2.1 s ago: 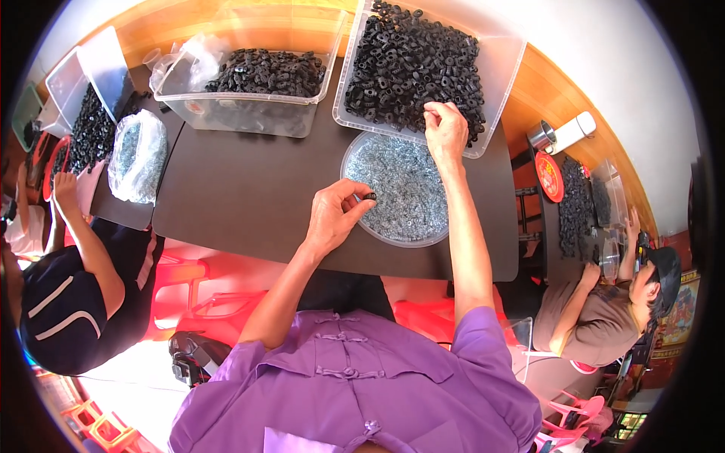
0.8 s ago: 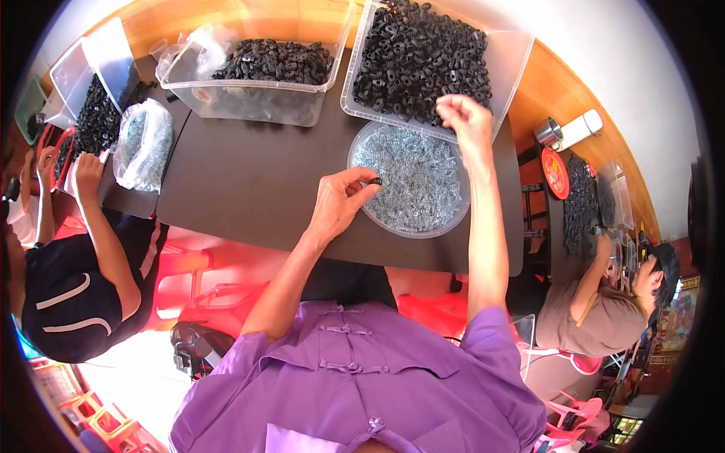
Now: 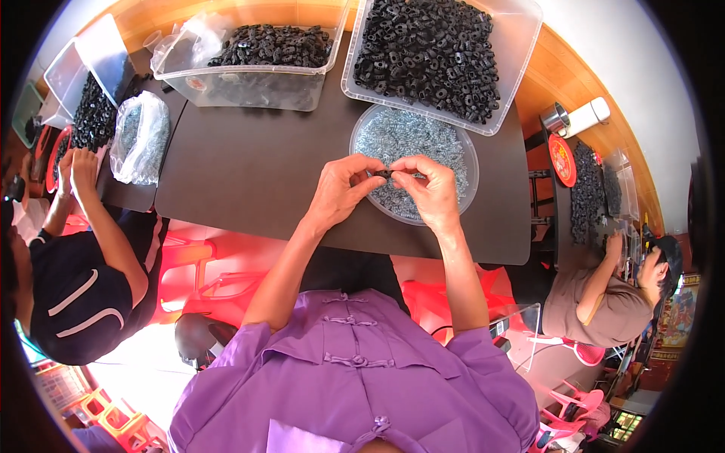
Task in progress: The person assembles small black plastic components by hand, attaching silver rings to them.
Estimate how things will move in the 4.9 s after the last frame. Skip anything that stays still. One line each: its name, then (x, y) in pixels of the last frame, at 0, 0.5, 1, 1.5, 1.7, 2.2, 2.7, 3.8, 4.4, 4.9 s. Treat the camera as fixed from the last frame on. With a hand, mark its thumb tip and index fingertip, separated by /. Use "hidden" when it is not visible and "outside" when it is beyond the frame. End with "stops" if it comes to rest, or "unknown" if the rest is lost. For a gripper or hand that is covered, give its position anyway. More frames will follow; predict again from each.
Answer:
small black plastic component: (381, 173) (383, 178) (391, 172) (395, 168) (399, 174) (401, 184) (402, 175) hidden hidden hidden
small black plastic component: (390, 173) (389, 179) (397, 172) (399, 167) (402, 174) (403, 184) (404, 175) hidden hidden hidden
small black plastic component: hidden hidden hidden hidden hidden hidden hidden hidden (433, 120) (399, 207)
left hand: (381, 180)/(380, 169) (382, 184)/(381, 173) (391, 179)/(393, 169) (392, 175)/(392, 165) (395, 181)/(395, 172) (398, 184)/(398, 183) (394, 176)/(393, 176) outside outside (398, 208)/(402, 196)
right hand: (394, 173)/(392, 165) (398, 178)/(397, 173) (405, 172)/(409, 169) (396, 191)/(407, 162) (392, 191)/(406, 165) (396, 191)/(409, 174) (394, 191)/(412, 160) (435, 105)/(450, 108) (432, 126)/(435, 122) (402, 210)/(406, 200)

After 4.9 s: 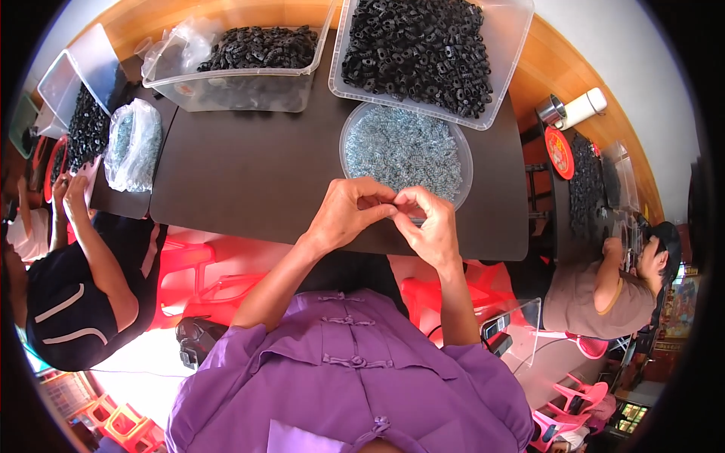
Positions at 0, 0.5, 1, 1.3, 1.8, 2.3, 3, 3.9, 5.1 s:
small black plastic component: (392, 206) (377, 193) (379, 183) (381, 180) (381, 179) (381, 188) stops
small silver ring: hidden hidden (415, 160) (417, 161) (413, 163) (387, 185) hidden hidden hidden
left hand: (391, 208)/(395, 195) (372, 199)/(377, 187) (376, 186)/(380, 177) (379, 184)/(383, 175) (378, 184)/(382, 176) (378, 194)/(382, 185) stops
right hand: (395, 210)/(398, 199) (407, 175)/(415, 171) (416, 158)/(417, 159) (417, 164)/(417, 156) (414, 165)/(417, 160) (389, 188)/(393, 180) (446, 119)/(453, 108) (399, 179)/(395, 172) (391, 183)/(393, 181)

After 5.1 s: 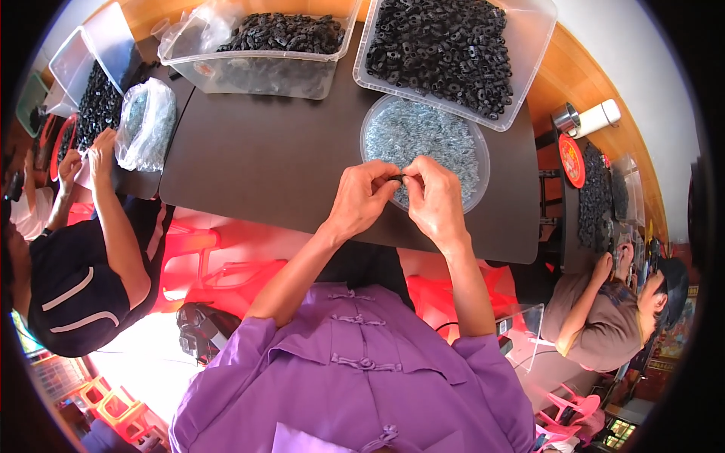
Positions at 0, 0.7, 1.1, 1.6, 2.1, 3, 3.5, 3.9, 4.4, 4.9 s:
small black plastic component: hidden hidden hidden hidden hidden (412, 97) (396, 154) (407, 156) stops
left hand: (394, 183)/(397, 175) (393, 186)/(393, 173) (396, 182)/(397, 180) (390, 181)/(393, 184) (302, 20)/outside (415, 106)/(418, 92) (399, 161)/(397, 154) (407, 158)/(411, 148) stops
right hand: (409, 177)/(412, 175) (393, 193)/(405, 165) (396, 192)/(406, 167) (394, 191)/(400, 172) (443, 202)/(456, 187) (479, 209)/(477, 201) (447, 160)/(446, 154) (445, 160)/(448, 158) (448, 155)/(452, 150) (437, 156)/(440, 155)

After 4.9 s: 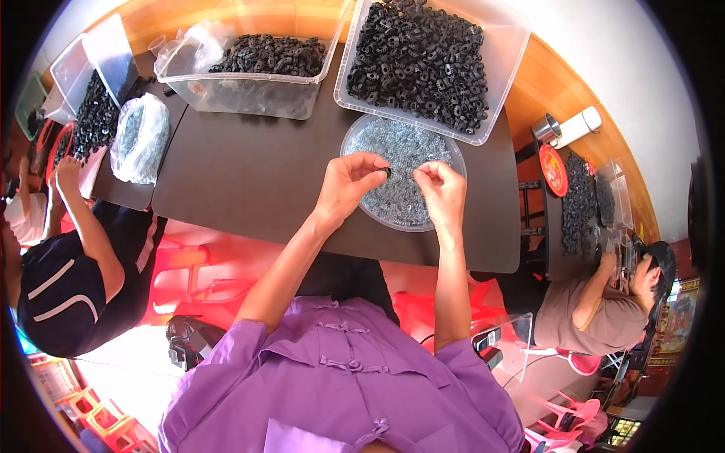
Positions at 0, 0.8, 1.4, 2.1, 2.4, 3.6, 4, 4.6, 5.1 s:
small black plastic component: (386, 171) (387, 178) (385, 171) (383, 173) (382, 168) (385, 180) (386, 182) (392, 178) (396, 184)
small silver ring: (416, 170) (394, 176) hidden hidden hidden hidden hidden hidden hidden
small black plastic component: hidden hidden hidden hidden (445, 133) (392, 180) (392, 181) (395, 177) hidden
right hand: (415, 172)/(418, 171) (398, 179)/(402, 177) (440, 130)/(443, 126) (440, 113)/(445, 115) (450, 132)/(445, 120) (398, 179)/(399, 174) (397, 181)/(400, 180) (389, 198)/(398, 170) (395, 196)/(402, 175)

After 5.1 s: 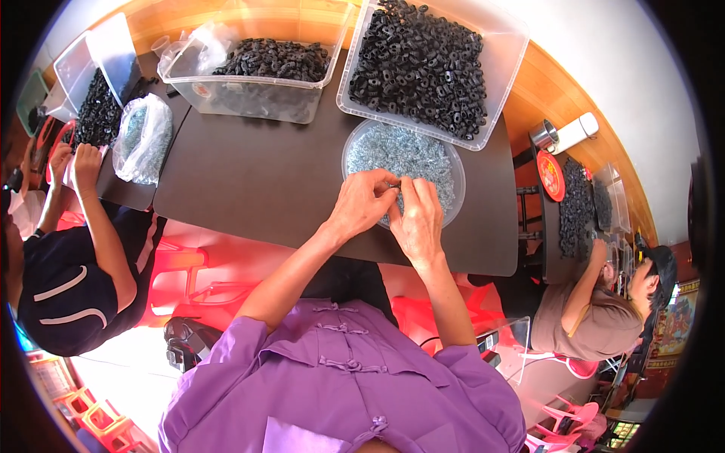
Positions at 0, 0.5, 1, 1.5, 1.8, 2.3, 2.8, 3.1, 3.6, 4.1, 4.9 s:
small black plastic component: hidden hidden hidden hidden hidden (401, 137) (376, 177) (378, 176) (383, 185) stops
small silver ring: hidden hidden hidden hidden hidden hidden hidden (412, 173) (394, 184) hidden hidden
left hand: (393, 190)/(392, 182) (387, 188)/(385, 188) (326, 77)/(322, 70) (393, 104)/(399, 98) (403, 109)/(417, 112) (399, 142)/(408, 135) (377, 183)/(380, 173) (378, 184)/(383, 171) (382, 189)/(384, 177) stops
right hand: (396, 198)/(402, 179) (391, 195)/(398, 192) (414, 197)/(437, 174) (462, 218)/(468, 205) (461, 222)/(462, 211) (463, 216)/(461, 210) (403, 183)/(404, 176) (409, 178)/(411, 174) (402, 191)/(403, 186) (416, 168)/(417, 156) (436, 133)/(439, 126)

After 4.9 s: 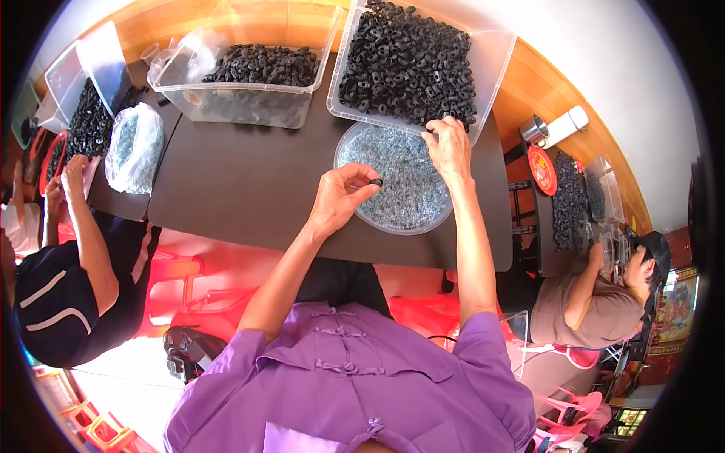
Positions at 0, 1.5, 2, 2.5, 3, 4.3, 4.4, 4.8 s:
left hand: (375, 187)/(376, 180) (375, 192)/(376, 182) (374, 196)/(377, 185) (377, 192)/(379, 181) (378, 191)/(378, 180) (252, 45)/(242, 28) (283, 43)/(277, 29) (408, 83)/(407, 72)
right hand: (427, 133)/(430, 126) (387, 186)/(387, 178) (388, 188)/(391, 184) (388, 189)/(392, 178) (376, 198)/(388, 176) (449, 221)/(453, 210) (449, 224)/(454, 214) (446, 228)/(449, 218)

